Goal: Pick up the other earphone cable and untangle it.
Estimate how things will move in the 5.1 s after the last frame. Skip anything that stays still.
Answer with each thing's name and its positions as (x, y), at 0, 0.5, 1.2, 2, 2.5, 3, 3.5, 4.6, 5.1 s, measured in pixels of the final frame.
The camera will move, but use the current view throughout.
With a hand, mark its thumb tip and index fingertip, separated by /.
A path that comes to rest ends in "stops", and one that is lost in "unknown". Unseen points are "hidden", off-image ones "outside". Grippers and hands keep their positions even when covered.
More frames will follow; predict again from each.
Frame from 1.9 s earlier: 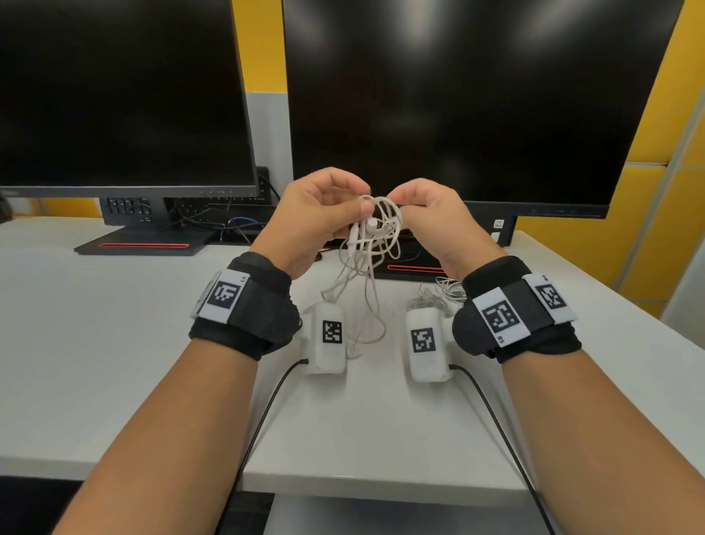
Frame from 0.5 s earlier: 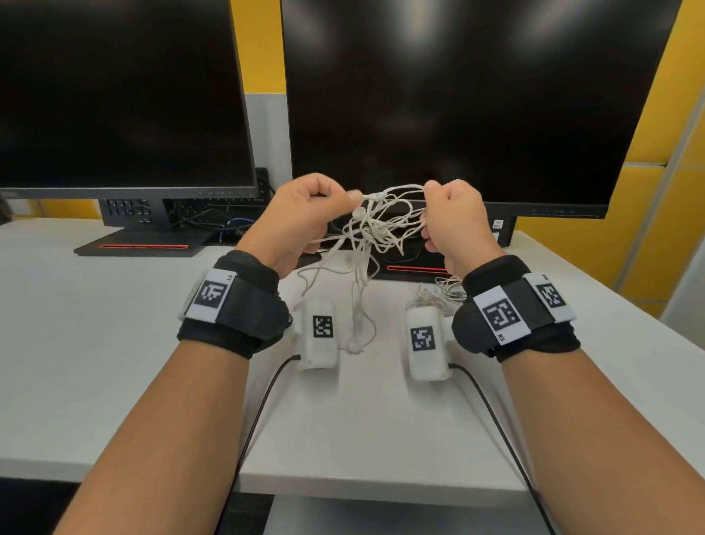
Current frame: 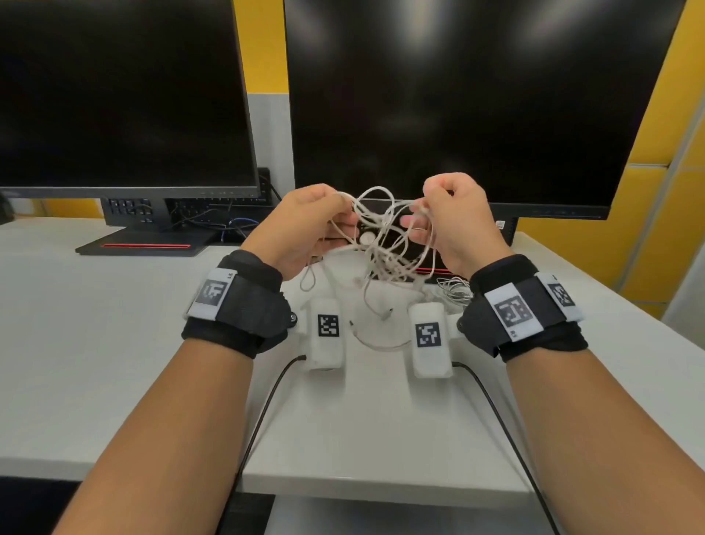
white wired earphones: (386, 235) (371, 225) (377, 212) (358, 219) (374, 227) (379, 226) (374, 217) (373, 223) (366, 236)
left hand: (348, 203)/(356, 208) (362, 171)/(347, 143) (348, 203)/(357, 203) (353, 194)/(355, 192) (356, 237)/(364, 218) (337, 221)/(342, 230) (348, 194)/(346, 211) (356, 219)/(347, 228) (356, 235)/(368, 210)
right hand: (429, 183)/(421, 183) (368, 237)/(373, 200) (398, 225)/(394, 194) (360, 228)/(366, 219) (419, 210)/(406, 213) (448, 200)/(417, 192) (419, 201)/(406, 202) (406, 191)/(396, 189) (390, 210)/(382, 195)

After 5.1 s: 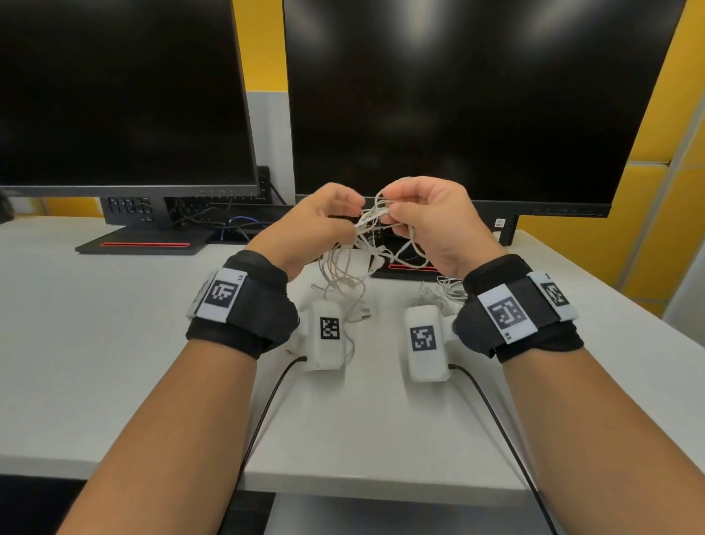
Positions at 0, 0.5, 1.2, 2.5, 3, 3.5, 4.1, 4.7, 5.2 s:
white wired earphones: (366, 234) (359, 237) (366, 239) (365, 241) (367, 245) (371, 245) (378, 244) (364, 244) (363, 244)
left hand: (355, 233)/(367, 208) (357, 207)/(360, 211) (369, 224)/(374, 223) (366, 232)/(369, 223) (365, 219)/(374, 229) (366, 235)/(370, 226) (376, 220)/(387, 226) (362, 203)/(371, 209) (361, 202)/(366, 210)
right hand: (390, 208)/(382, 193) (381, 223)/(375, 206) (387, 199)/(376, 203) (389, 212)/(382, 213) (385, 221)/(377, 226) (382, 194)/(375, 216) (398, 186)/(386, 196) (370, 237)/(371, 226) (374, 233)/(371, 232)

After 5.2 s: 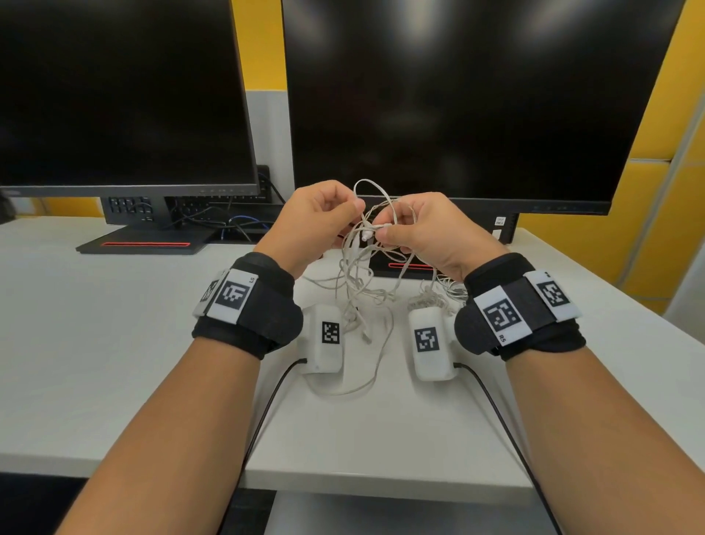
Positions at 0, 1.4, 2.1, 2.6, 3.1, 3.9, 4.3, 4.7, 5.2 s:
white wired earphones: (362, 243) (362, 240) (365, 238) (366, 238) (361, 233) (390, 237) (388, 243) (388, 250) (369, 244)
left hand: (360, 200)/(365, 208) (336, 181)/(344, 187) (365, 193)/(357, 234) (364, 210)/(372, 213) (325, 179)/(341, 174) (294, 202)/(321, 199) (340, 187)/(373, 216) (380, 240)/(384, 250) (320, 183)/(338, 195)
right hand: (374, 232)/(370, 231) (370, 224)/(368, 224) (391, 236)/(370, 207) (391, 221)/(377, 215) (396, 228)/(395, 232) (431, 177)/(427, 202) (405, 179)/(398, 204) (407, 175)/(398, 198) (364, 215)/(383, 237)

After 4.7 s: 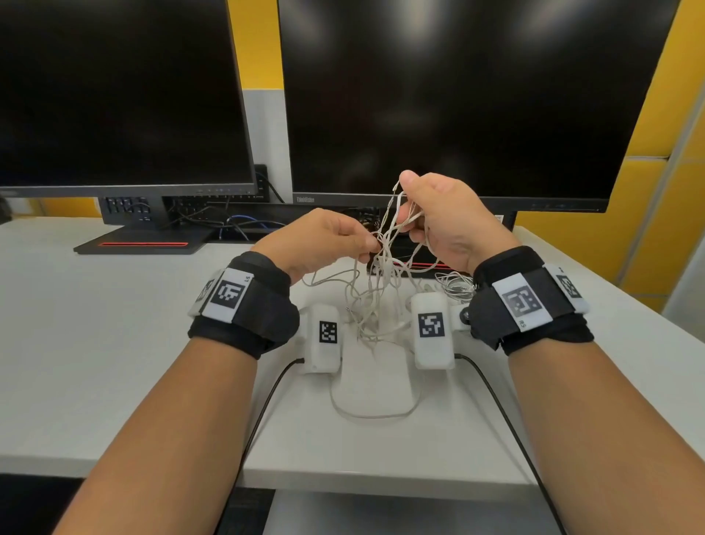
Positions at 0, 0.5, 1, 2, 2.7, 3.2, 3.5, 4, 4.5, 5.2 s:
white wired earphones: (386, 248) (366, 243) (369, 242) (371, 243) (370, 231) (388, 227) (385, 222) (377, 217) stops
left hand: (377, 239)/(382, 249) (317, 182)/(335, 193) (310, 169)/(325, 184) (366, 220)/(371, 226) (324, 204)/(327, 216) (329, 216)/(329, 214) (347, 216)/(359, 209) (370, 199)/(386, 214) (350, 195)/(355, 212) (362, 211)/(355, 222)
right hand: (404, 173)/(395, 196) (361, 213)/(380, 235) (371, 221)/(383, 237) (381, 206)/(377, 214) (394, 198)/(397, 203) (404, 184)/(398, 196) (401, 176)/(403, 182) (404, 167)/(392, 177) (414, 171)/(408, 187) (416, 180)/(411, 200)

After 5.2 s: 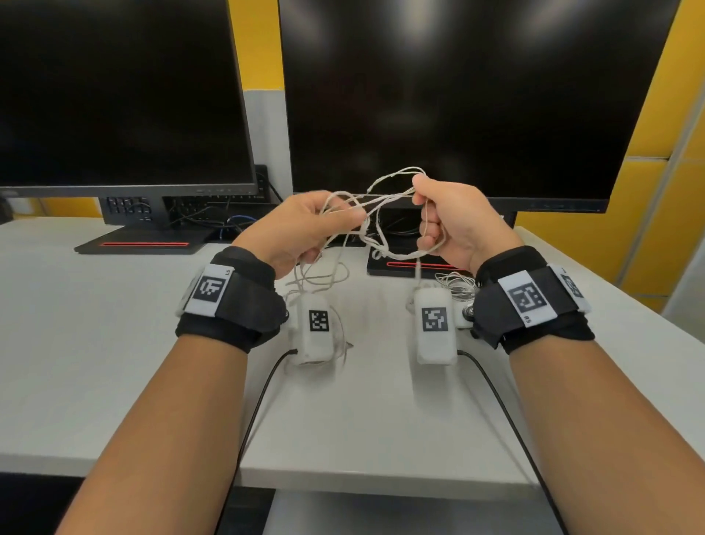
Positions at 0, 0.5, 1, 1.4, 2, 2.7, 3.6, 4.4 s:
white wired earphones: (374, 218) (346, 220) (361, 226) (360, 226) (358, 232) (329, 223) (359, 236) (341, 214)
white wired earphones: hidden hidden hidden hidden hidden hidden (355, 280) (388, 307)
left hand: (362, 211)/(355, 222) (321, 194)/(335, 222) (342, 183)/(375, 211) (365, 210)/(358, 180) (315, 217)/(339, 211) (328, 164)/(330, 148) (369, 206)/(371, 221) (310, 162)/(314, 130)
right hand: (417, 180)/(411, 201) (424, 177)/(408, 192) (406, 209)/(400, 201) (367, 204)/(377, 214) (424, 182)/(410, 169) (399, 195)/(395, 216) (380, 203)/(368, 204) (362, 250)/(370, 239)

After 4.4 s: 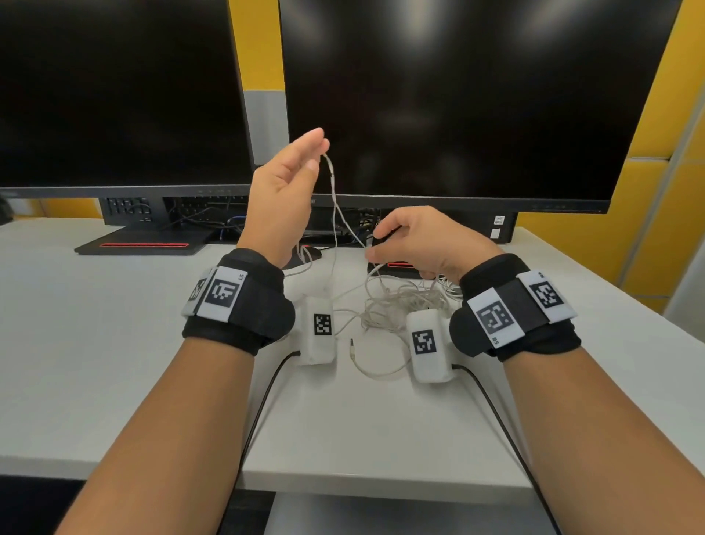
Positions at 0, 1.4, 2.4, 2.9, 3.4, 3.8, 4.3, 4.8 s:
white wired earphones: (342, 215) (386, 174) (447, 123) (404, 176) (393, 177) (415, 175) (458, 123) (404, 182)
left hand: (311, 162)/(315, 131) (398, 190)/(387, 157) (405, 148)/(407, 194) (382, 134)/(385, 164) (376, 111)/(388, 145) (419, 164)/(428, 202) (408, 189)/(416, 220) (382, 193)/(392, 221)
right hand: (363, 250)/(371, 240) (394, 165)/(379, 181) (463, 60)/(434, 68) (405, 152)/(415, 181) (398, 137)/(383, 188) (417, 113)/(398, 141) (477, 51)/(448, 78) (410, 142)/(424, 183)

